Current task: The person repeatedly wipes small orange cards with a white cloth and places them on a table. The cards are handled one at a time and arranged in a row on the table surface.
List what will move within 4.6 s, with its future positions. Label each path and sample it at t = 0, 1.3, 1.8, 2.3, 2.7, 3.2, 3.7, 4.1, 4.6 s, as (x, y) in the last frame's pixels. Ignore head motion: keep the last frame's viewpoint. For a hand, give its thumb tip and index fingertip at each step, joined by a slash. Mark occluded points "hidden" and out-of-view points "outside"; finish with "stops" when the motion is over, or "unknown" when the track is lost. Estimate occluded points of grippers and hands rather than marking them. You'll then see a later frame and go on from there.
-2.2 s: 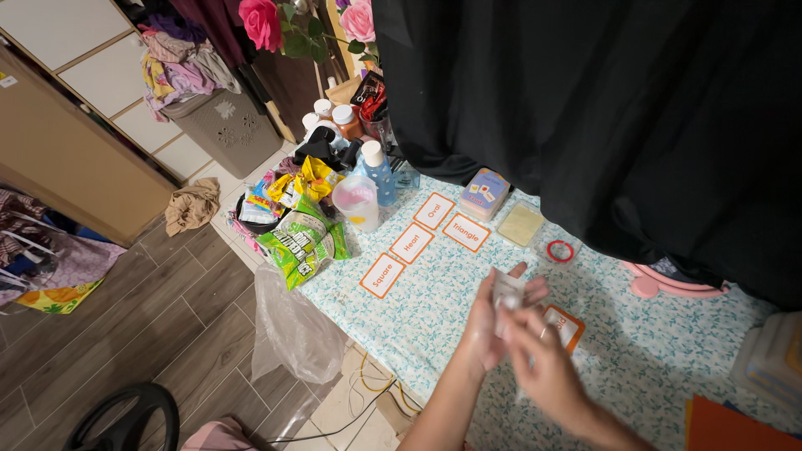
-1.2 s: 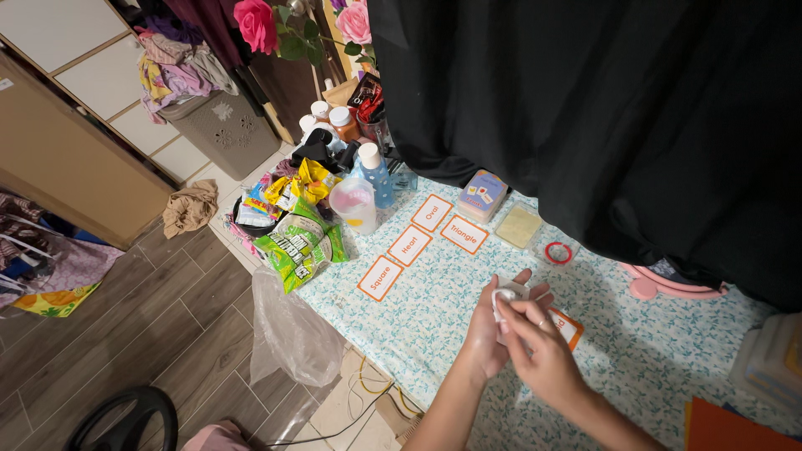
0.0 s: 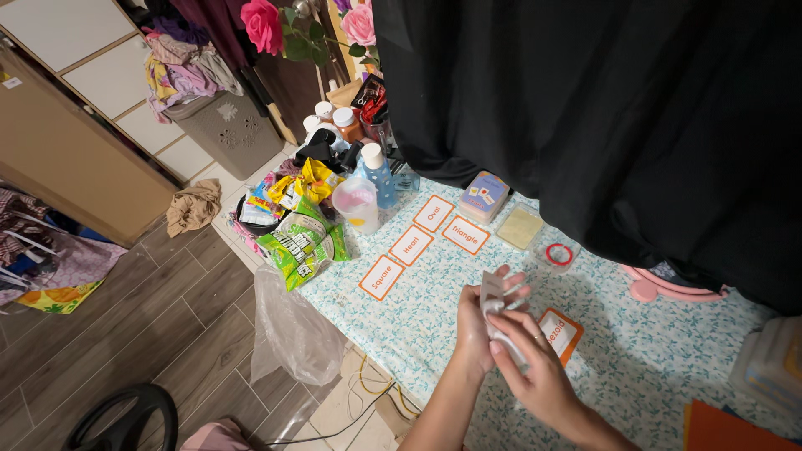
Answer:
white cloth: (499, 321) (506, 286) (492, 316) (504, 293) (507, 301) (490, 311) (478, 310) (475, 293) (499, 310)
orange-bordered Pentagon card: (494, 301) (504, 288) (503, 287) (504, 292) (505, 293) (495, 284) (479, 287) (472, 295) (491, 308)
left hand: (484, 283)/(509, 265) (470, 265)/(513, 258) (463, 269)/(511, 262) (473, 268)/(519, 267) (476, 270)/(514, 265) (458, 264)/(506, 262) (439, 266)/(489, 261) (434, 273)/(487, 268) (447, 286)/(498, 277)
right hand: (497, 348)/(491, 319) (497, 323)/(505, 267) (487, 358)/(490, 289) (487, 331)/(497, 269) (494, 332)/(504, 274) (488, 328)/(490, 272) (464, 337)/(466, 278) (469, 333)/(470, 278) (487, 352)/(490, 293)

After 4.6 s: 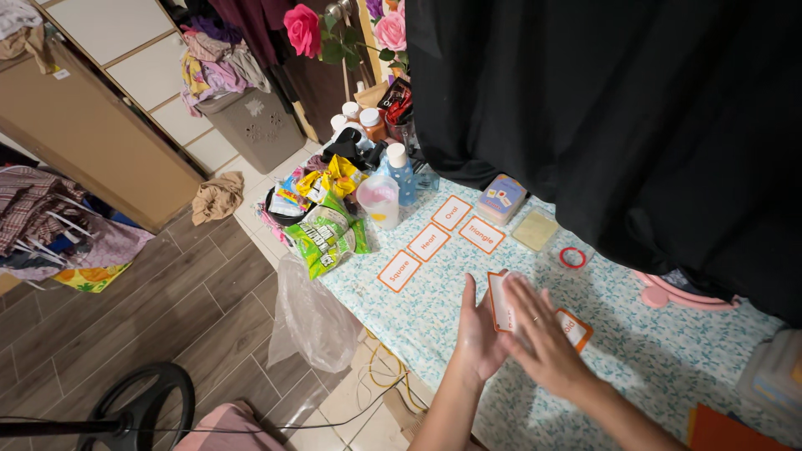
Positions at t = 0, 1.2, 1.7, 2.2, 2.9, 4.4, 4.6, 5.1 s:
white cloth: (513, 301) (535, 319) (571, 335) (569, 343) (606, 317) (526, 304) (525, 319) (522, 306)
orange-bordered Pentagon card: (504, 301) (508, 305) (461, 257) stops
orange-bordered Trapezoid card: (568, 333) (568, 333) (568, 333) (568, 333) (575, 328) (539, 293) (537, 300) (527, 313)
left hand: (463, 277)/(512, 272) (501, 302)/(511, 292) (461, 261)/(453, 239) (462, 259)/(452, 235) (560, 334)/(546, 312) (507, 269)/(533, 262) (510, 270)/(537, 265) (510, 279)/(544, 278)
right hand: (500, 340)/(504, 285) (539, 313)/(531, 297) (580, 324)/(571, 305) (577, 333)/(568, 315) (612, 308)/(605, 290) (517, 345)/(521, 290) (518, 339)/(522, 286) (520, 334)/(518, 285)

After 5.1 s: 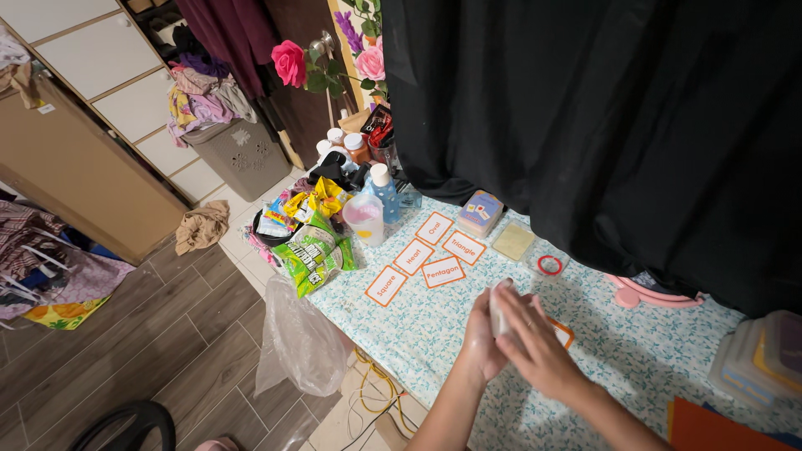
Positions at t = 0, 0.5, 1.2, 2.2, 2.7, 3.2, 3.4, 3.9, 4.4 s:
white cloth: (500, 313) (492, 320) (490, 323) (503, 303) (480, 335) (471, 330) (470, 335) (484, 323) (485, 314)
orange-bordered Trapezoid card: (497, 311) (492, 310) (487, 310) (489, 309) (482, 323) (470, 326) (470, 317) (476, 314) (478, 303)
left hand: (488, 289)/(519, 286) (480, 284)/(504, 275) (471, 282)/(492, 273) (471, 283)/(498, 272) (467, 301)/(495, 291) (462, 297)/(488, 294) (457, 299)/(482, 287) (459, 297)/(483, 283) (468, 292)/(485, 280)
right hand: (500, 340)/(495, 293) (491, 342)/(492, 289) (499, 324)/(485, 289) (502, 333)/(491, 296) (485, 355)/(474, 318) (477, 341)/(466, 304) (477, 345)/(465, 309) (486, 341)/(471, 310) (491, 332)/(484, 295)

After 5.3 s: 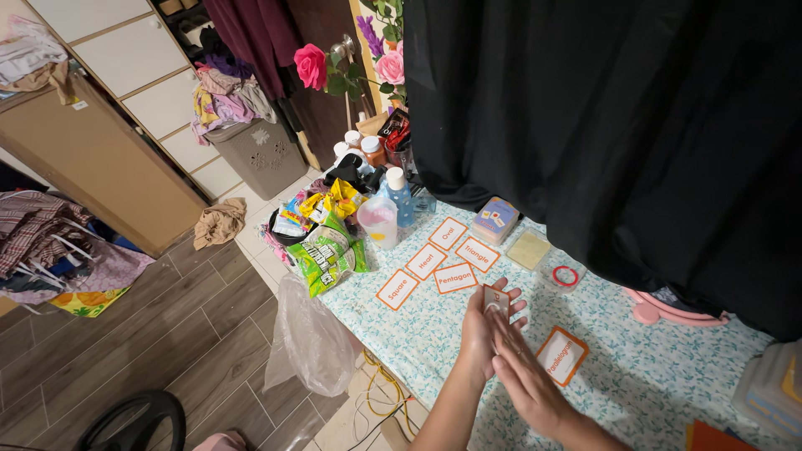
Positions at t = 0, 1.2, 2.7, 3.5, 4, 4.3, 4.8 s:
white cloth: (495, 313) (498, 324) (491, 310) (519, 333) (541, 336) (559, 333) (586, 331)
orange-bordered Trapezoid card: (496, 308) (498, 321) (433, 312) (359, 304) (359, 302) (366, 302) (366, 302)
left hand: (479, 285)/(508, 278) (481, 303)/(510, 295) (425, 304)/(444, 305) (369, 299)/(340, 306) (363, 302)/(341, 304) (417, 301)/(396, 291) (561, 355)/(534, 325)
right hand: (501, 352)/(495, 308) (507, 350)/(491, 314) (499, 321)/(483, 300) (517, 340)/(505, 317) (540, 342)/(532, 323) (562, 344)/(556, 327) (585, 337)/(581, 320)

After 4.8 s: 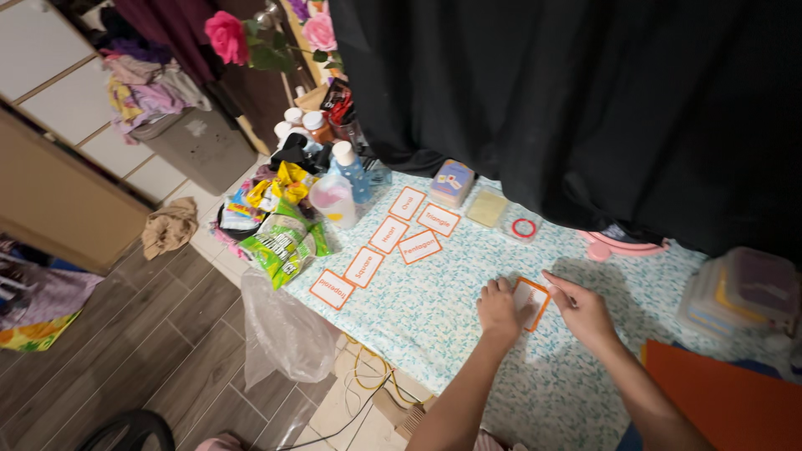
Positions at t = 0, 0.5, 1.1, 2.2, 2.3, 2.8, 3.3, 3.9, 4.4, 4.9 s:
white cloth: (551, 283) (553, 276) (501, 283) (486, 269) (481, 275) (489, 285) (476, 300) (488, 285) (474, 299) (481, 282)
orange-bordered Parallelogram card: (528, 303) (522, 285) (497, 287) (471, 283) (469, 284) (467, 288) (457, 278) (467, 293) (461, 285) (460, 301)
left hand: (532, 309)/(504, 285) (519, 283)/(507, 262) (484, 254)/(515, 247) (472, 265)/(487, 251) (470, 270)/(484, 254) (467, 268)/(483, 251) (459, 263)/(474, 243) (476, 264)/(497, 249) (464, 268)/(485, 249) (470, 270)/(496, 259)
right hand: (551, 290)/(546, 274) (558, 283)/(553, 268) (501, 300)/(498, 256) (495, 309)/(485, 263) (487, 313)/(478, 266) (489, 310)/(489, 265) (486, 329)/(474, 275) (494, 306)/(490, 257) (477, 320)/(469, 268) (487, 304)/(478, 258)

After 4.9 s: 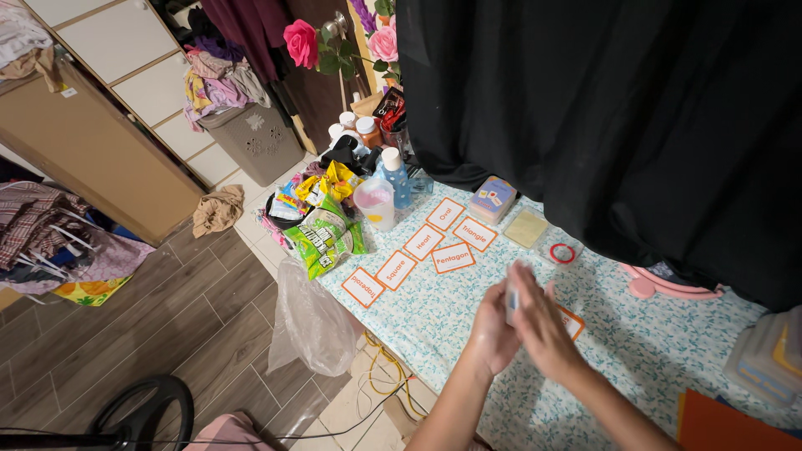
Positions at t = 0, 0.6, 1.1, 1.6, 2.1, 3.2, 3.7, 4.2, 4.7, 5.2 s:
white cloth: (514, 294) (506, 304) (508, 305) (520, 290) (544, 293) (506, 283) (514, 279) (501, 298) (510, 281) (516, 280)
left hand: (502, 283)/(530, 275) (492, 277)/(518, 269) (492, 278)/(520, 270) (507, 273)/(534, 268) (532, 283)/(497, 258) (465, 271)/(509, 264) (473, 272)/(514, 261) (465, 271)/(505, 263) (469, 276)/(508, 268) (471, 280)/(511, 271)
right hand: (518, 316)/(512, 271) (501, 332)/(504, 280) (503, 337)/(502, 286) (519, 304)/(518, 260) (535, 298)/(526, 275) (495, 329)/(489, 280) (509, 317)/(511, 271) (495, 329)/(494, 280) (499, 322)/(497, 278) (506, 322)/(503, 280)

